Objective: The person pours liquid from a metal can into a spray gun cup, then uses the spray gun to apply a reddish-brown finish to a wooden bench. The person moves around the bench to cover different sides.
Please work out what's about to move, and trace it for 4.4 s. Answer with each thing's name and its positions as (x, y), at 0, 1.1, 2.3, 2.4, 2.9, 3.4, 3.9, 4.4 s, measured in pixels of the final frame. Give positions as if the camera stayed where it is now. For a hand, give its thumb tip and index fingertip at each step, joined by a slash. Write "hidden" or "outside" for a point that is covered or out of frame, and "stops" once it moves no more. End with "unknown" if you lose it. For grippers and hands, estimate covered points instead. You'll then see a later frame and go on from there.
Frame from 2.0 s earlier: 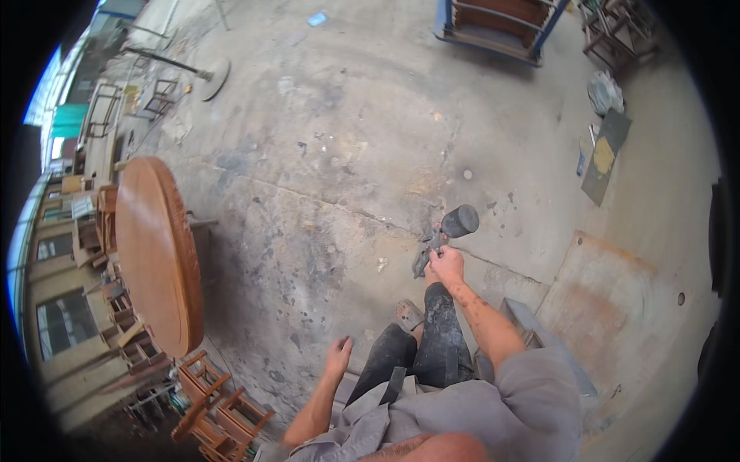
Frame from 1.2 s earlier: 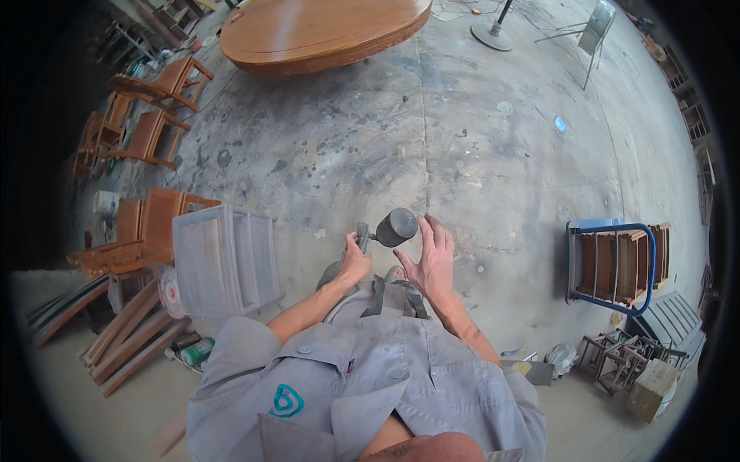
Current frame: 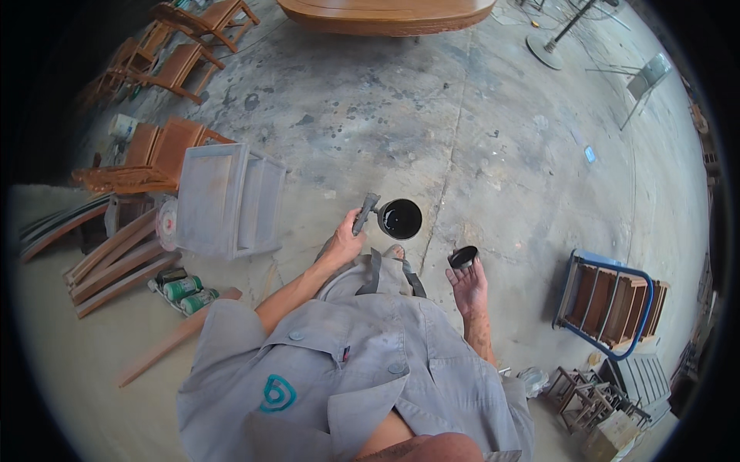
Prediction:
spray gun with black cup: (384, 215) (307, 128) (335, 129) (337, 128) (330, 134) (301, 119) (275, 78) (241, 54)
black round cup lid: (462, 256) (353, 89) (398, 121) (400, 121) (392, 120) (336, 72) (271, 39) (237, 7)
left hand: (361, 230)/(359, 210) (285, 147)/(277, 127) (312, 145)/(306, 128) (315, 144)/(309, 126) (317, 154)/(308, 146) (293, 138)/(285, 133) (265, 97)/(262, 96) (233, 66)/(229, 69)
right hand: (478, 260)/(465, 250) (364, 70)/(341, 75) (394, 94)/(359, 114) (397, 95)/(360, 113) (378, 108)/(378, 113) (323, 67)/(330, 64) (262, 49)/(269, 28) (231, 14)/(235, 1)

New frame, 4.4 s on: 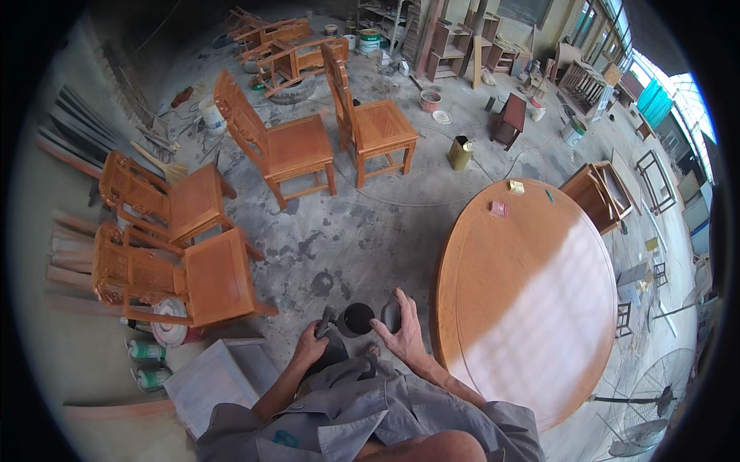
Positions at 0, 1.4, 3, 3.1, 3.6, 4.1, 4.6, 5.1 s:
spray gun with black cup: (346, 319) (440, 126) (447, 141) (451, 142) (440, 135) (452, 137) (469, 120) (474, 118)
black round cup lid: (391, 316) (485, 164) hidden hidden hidden hidden (501, 164) (503, 158)
gold rectangular metal can: (460, 152) (460, 152) (460, 152) (460, 152) (458, 150) (474, 147) (502, 152) (501, 147)
left hand: (325, 338)/(321, 322) (432, 124)/(426, 124) (445, 138)/(436, 133) (446, 138)/(438, 136) (441, 135)/(433, 134) (450, 137)/(445, 136) (469, 122)/(464, 121) (474, 118)/(469, 118)
right hand: (374, 324)/(400, 290) (480, 158)/(485, 162) (493, 160)/(490, 165) (495, 158)/(493, 164) (451, 159)/(449, 164) (472, 154)/(468, 158) (501, 157)/(498, 163) (504, 154)/(502, 156)

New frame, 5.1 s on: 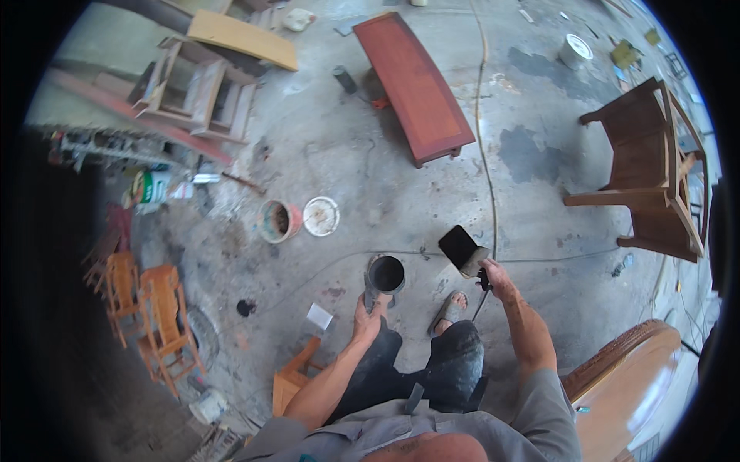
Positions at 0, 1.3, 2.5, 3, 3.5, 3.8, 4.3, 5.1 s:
spray gun with black cup: (378, 282) (416, 191) (410, 196) (415, 208) (419, 213) stops
gold rectangular metal can: (465, 251) (462, 241) (448, 218) (441, 237) (435, 240) stops
left hand: (382, 302)/(371, 292) (403, 202)/(400, 193) (401, 210)/(396, 201) (401, 217)/(398, 204) (405, 220)/(401, 207) stops
right hand: (480, 262)/(478, 265) (476, 258)/(481, 240) (458, 239)/(474, 208) (453, 249)/(471, 220) (448, 252)/(467, 223) stops

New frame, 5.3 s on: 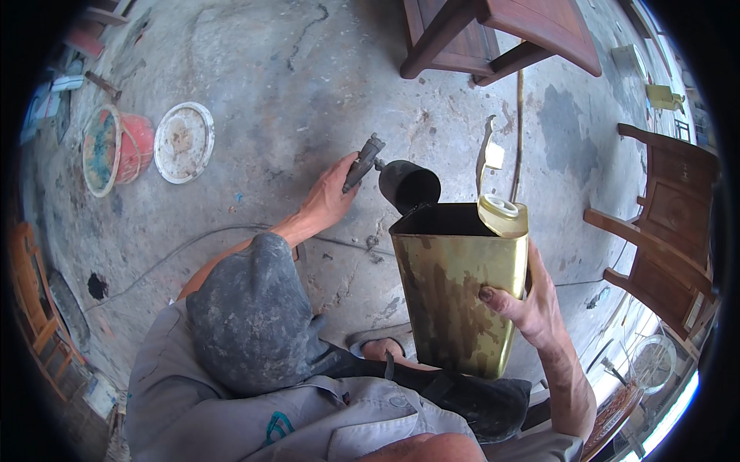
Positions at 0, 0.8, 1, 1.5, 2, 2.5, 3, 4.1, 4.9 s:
spray gun with black cup: (388, 178) (374, 167) (361, 153) (332, 134) (335, 125) (332, 113) (337, 117) (368, 134) (350, 130)
gold rectangular metal can: (459, 284) (462, 260) (504, 243) (587, 225) (574, 238) (574, 214) stops
orange air hose: (519, 133) (519, 133) (519, 133) (519, 133) (519, 133) (519, 133) (519, 133) (519, 133) (479, 135)
left hand: (358, 183)/(356, 152) (344, 178)/(343, 153) (334, 171)/(334, 149) (316, 159)/(318, 145) (319, 148)/(321, 134) (320, 141)/(323, 130) (322, 147)/(324, 136) (346, 159)/(344, 150) (328, 158)/(326, 151)
right hand: (488, 295)/(513, 232) (467, 302)/(507, 230) (491, 285)/(538, 228) (574, 234)/(602, 246) (551, 256)/(575, 259) (503, 243)/(516, 241) (488, 247)/(494, 244) (452, 342)/(455, 343) (477, 169)/(481, 162)

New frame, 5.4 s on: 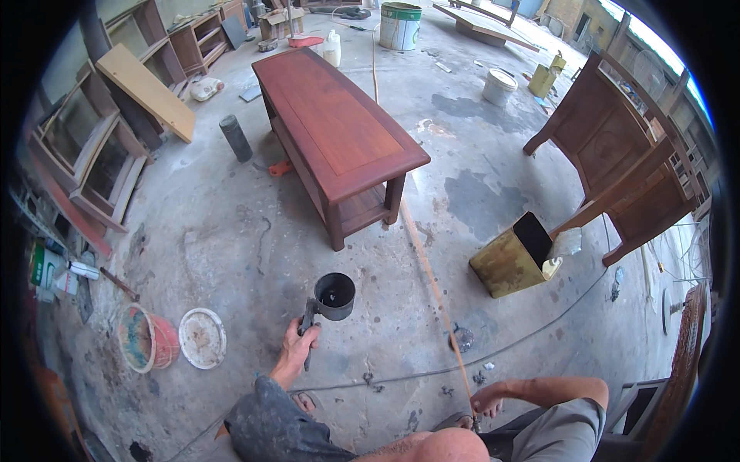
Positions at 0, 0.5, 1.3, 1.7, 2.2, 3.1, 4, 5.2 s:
spray gun with black cup: (325, 304) (311, 299) (285, 398) (573, 136) (502, 31) outside outside outside
orange air hose: (434, 283) (403, 183) stops
left hand: (318, 326)/(312, 321) (293, 328)/(288, 317) outside/(315, 453) unknown
right hand: (478, 416)/(477, 418) (455, 380)/(450, 373) outside outside (614, 352)/(589, 360) (594, 166)/(584, 172) (536, 58)/(532, 66) (397, 9)/(399, 13)

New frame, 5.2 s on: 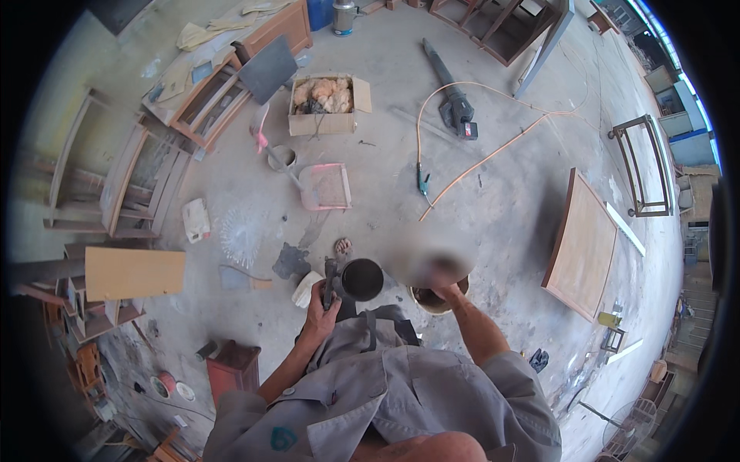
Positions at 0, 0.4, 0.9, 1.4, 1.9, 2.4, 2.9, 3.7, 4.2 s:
spray gun with black cup: (349, 281) (340, 246) (329, 260) (327, 239) (297, 244) (289, 286) (296, 342) (311, 358) (289, 362)
orange air hose: (486, 159) (486, 159) (461, 174) (451, 171) (401, 96) (297, 382) (315, 403) (333, 426) (328, 414)
teal air blow gun: (423, 185) (423, 185) (423, 182) (400, 197) (364, 190) (340, 231) (330, 301) (357, 324) (346, 321)
left hand: (341, 299)/(331, 281) (337, 257)/(325, 241) (349, 264)/(349, 259) (346, 242)/(350, 243) (319, 247)/(309, 247) (320, 291)/(311, 301) (314, 326)/(328, 338) (331, 338)/(339, 349) (317, 347)/(324, 362)
right hand: (434, 275)/(432, 279) (440, 277)/(441, 281) (422, 204)/(423, 206) (402, 206)/(401, 201) (370, 211)/(365, 207) (353, 213)/(359, 210) (347, 276)/(350, 268) (361, 305)/(361, 300) (344, 285)/(359, 293)

